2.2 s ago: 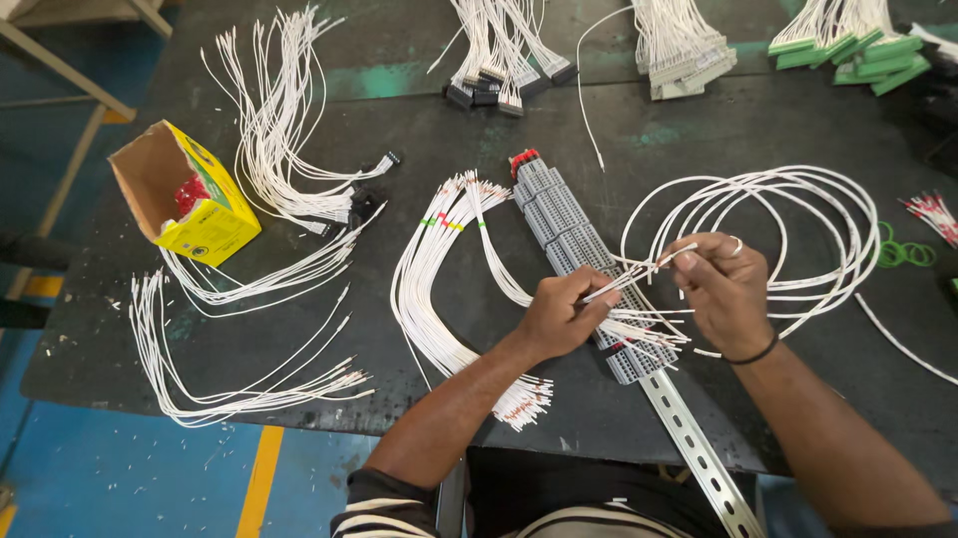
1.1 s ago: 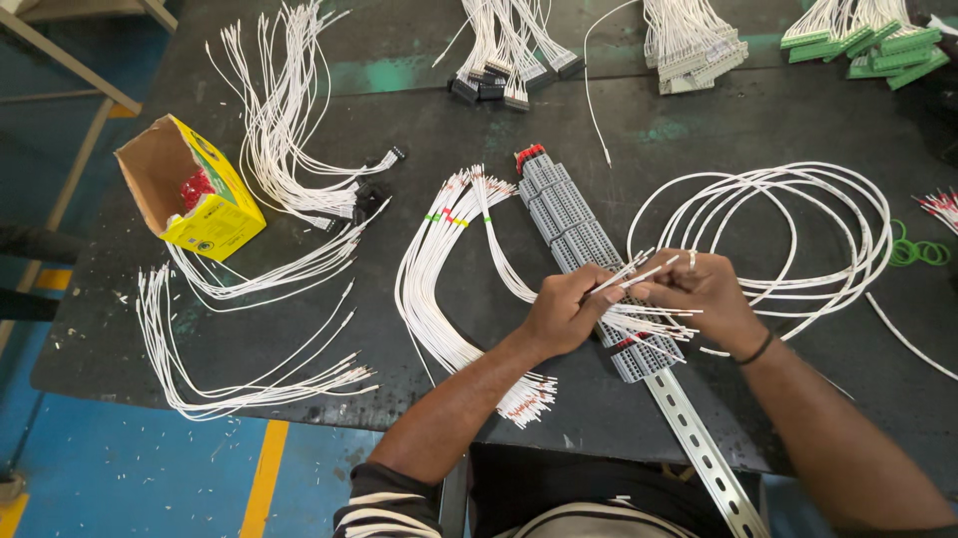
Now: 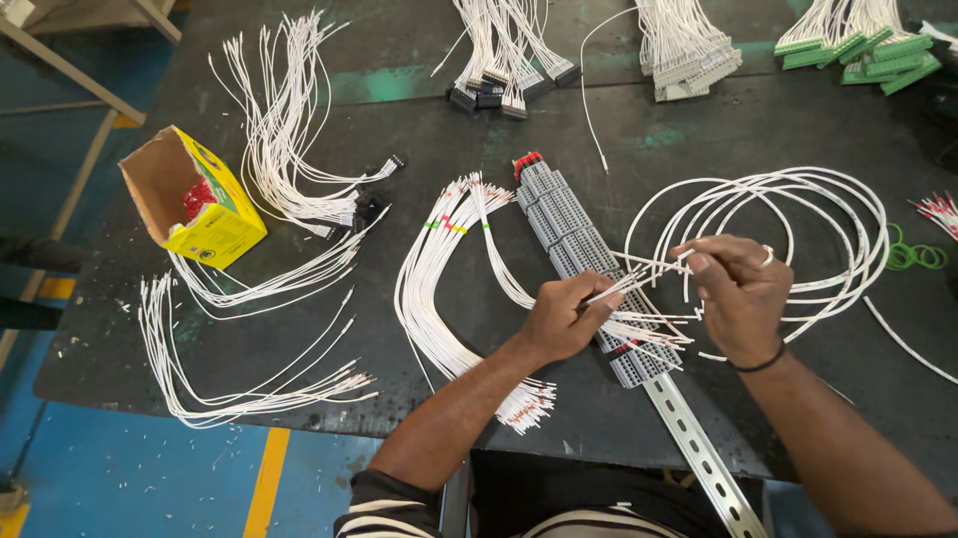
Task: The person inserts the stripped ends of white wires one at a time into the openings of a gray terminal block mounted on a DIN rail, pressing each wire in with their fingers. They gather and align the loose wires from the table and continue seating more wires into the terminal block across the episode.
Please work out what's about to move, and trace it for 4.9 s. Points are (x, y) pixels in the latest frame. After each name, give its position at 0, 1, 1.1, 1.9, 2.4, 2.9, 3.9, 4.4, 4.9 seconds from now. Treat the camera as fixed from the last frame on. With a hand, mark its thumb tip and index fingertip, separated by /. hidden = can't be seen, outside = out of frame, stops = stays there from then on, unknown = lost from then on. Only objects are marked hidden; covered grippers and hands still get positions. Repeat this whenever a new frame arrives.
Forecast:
right hand: (690, 256)/(689, 254) (686, 267)/(705, 234) (678, 269)/(695, 235) (650, 294)/(646, 279) (636, 310)/(629, 298) (671, 268)/(664, 257) (681, 275)/(680, 264) (669, 279)/(665, 272) (653, 302)/(650, 290)

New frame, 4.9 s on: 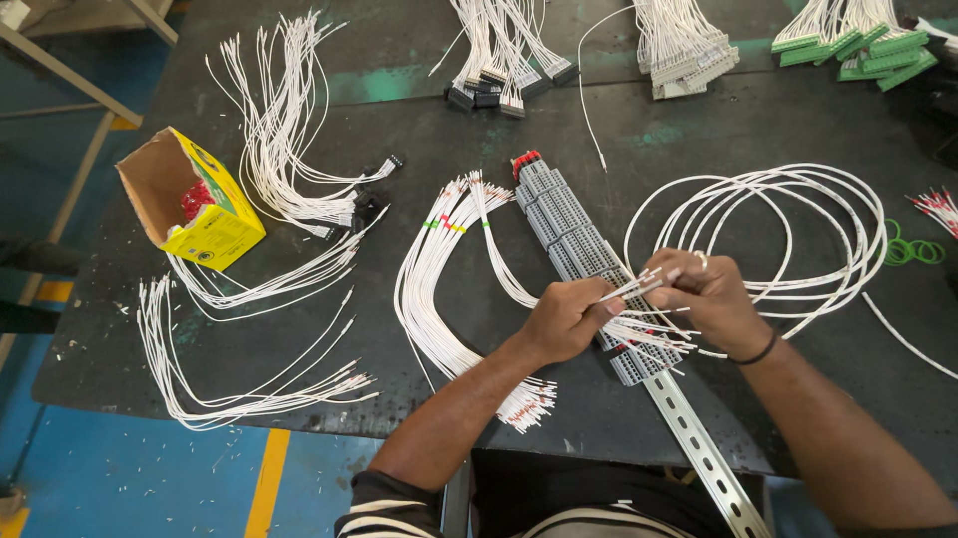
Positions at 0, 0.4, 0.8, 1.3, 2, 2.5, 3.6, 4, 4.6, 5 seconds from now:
right hand: (653, 300)/(650, 288) (681, 275)/(669, 254) (679, 257)/(675, 247) (696, 249)/(696, 236) (683, 272)/(686, 241) (643, 299)/(638, 288) (680, 264)/(677, 252) (676, 273)/(671, 264) (660, 291)/(652, 273) (636, 302)/(630, 289)

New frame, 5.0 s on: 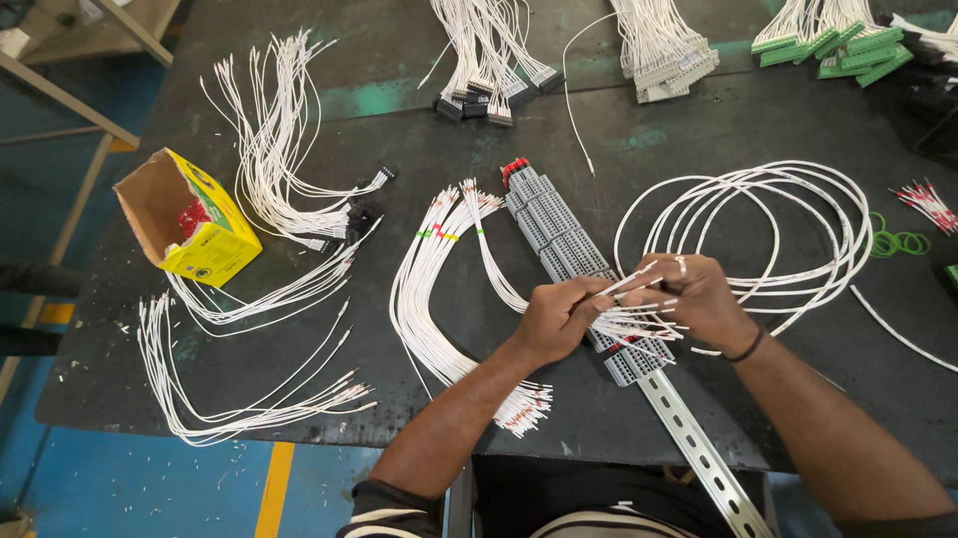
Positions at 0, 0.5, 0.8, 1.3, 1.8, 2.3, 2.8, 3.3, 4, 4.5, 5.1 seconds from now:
left hand: (606, 300)/(610, 286) (593, 291)/(596, 293) (593, 293)/(594, 294) (595, 296)/(595, 298) (597, 295)/(596, 297) (599, 298)/(598, 300) (598, 301)/(597, 303) (601, 294)/(605, 289) (599, 294)/(600, 294) stops
right hand: (629, 302)/(623, 289) (672, 256)/(655, 250) (668, 264)/(671, 266) (679, 253)/(670, 238) (655, 274)/(662, 258) (644, 289)/(643, 274) (632, 311)/(625, 292) (658, 282)/(661, 284) (669, 264)/(661, 250) (674, 264)/(665, 258) (687, 260)/(677, 252)

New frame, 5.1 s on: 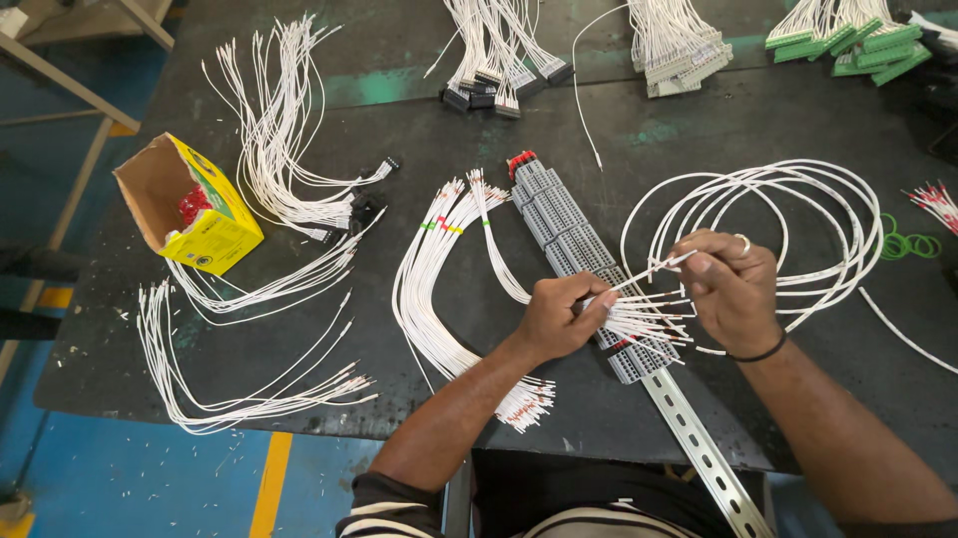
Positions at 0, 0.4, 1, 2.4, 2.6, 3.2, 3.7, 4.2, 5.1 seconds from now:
right hand: (694, 259)/(685, 251) (687, 260)/(683, 252) (681, 262)/(682, 253) (695, 250)/(684, 231) (690, 259)/(698, 216) (688, 256)/(694, 245) (671, 265)/(667, 254) (655, 291)/(647, 283) (679, 247)/(670, 234)

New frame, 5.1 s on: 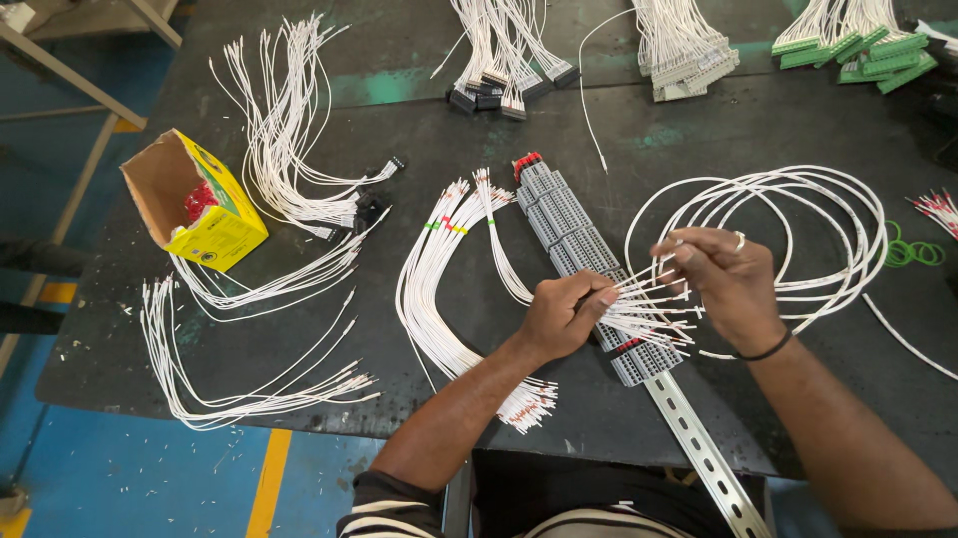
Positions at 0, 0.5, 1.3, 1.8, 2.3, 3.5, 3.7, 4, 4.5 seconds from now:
small bundle of white wires with green band: (620, 308) (621, 308) (621, 310) (622, 311) (621, 310) (622, 310) (619, 307) (608, 293) (620, 286)
left hand: (611, 294)/(610, 290) (613, 294)/(612, 291) (616, 298)/(614, 293) (616, 296)/(612, 292) (614, 297)/(612, 294) (615, 296)/(612, 292) (612, 294)/(612, 290) (585, 298)/(599, 262) (630, 314)/(621, 277)
right hand: (683, 251)/(674, 237) (708, 250)/(703, 242) (698, 267)/(694, 263) (701, 250)/(690, 228) (714, 254)/(710, 237) (683, 278)/(666, 267) (701, 262)/(674, 250) (626, 332)/(617, 261) (674, 238)/(626, 257)

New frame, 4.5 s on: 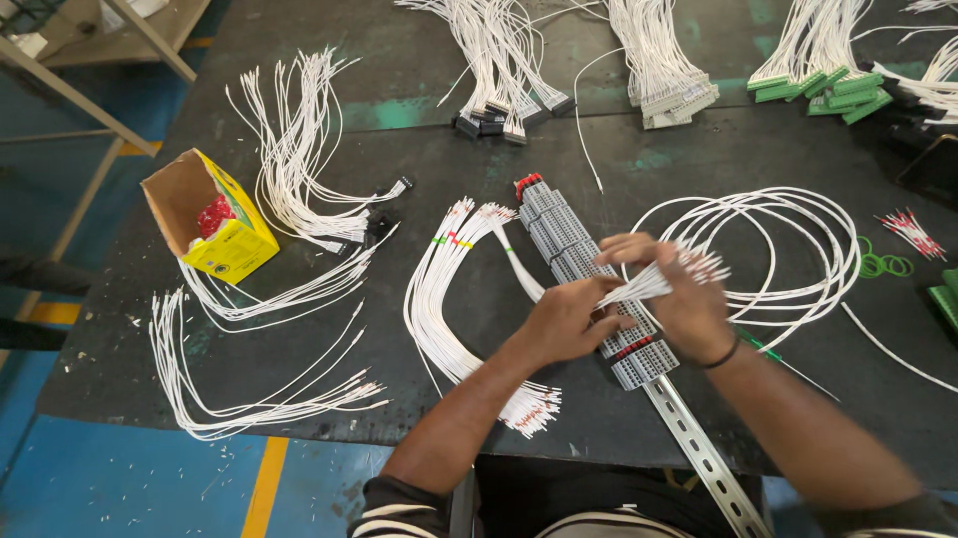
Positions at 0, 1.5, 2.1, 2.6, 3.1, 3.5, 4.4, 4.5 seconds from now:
small bundle of white wires with green band: (617, 294) (610, 328) (616, 331) (634, 306) (639, 317) (565, 319) (582, 333) (604, 348)
left hand: (627, 322)/(617, 287) (711, 204)/(652, 216) (692, 104)/(610, 137) (629, 320)/(623, 293) (632, 328)/(621, 321) (569, 326)/(570, 333) (605, 349)/(603, 333) (620, 360)/(618, 339)
right hand: (666, 247)/(622, 266) (580, 322)/(568, 340) (592, 351)/(568, 359) (732, 181)/(700, 244) (746, 223)/(705, 275) (870, 184)/(863, 197) (716, 313)/(713, 315) (653, 355)/(647, 351)

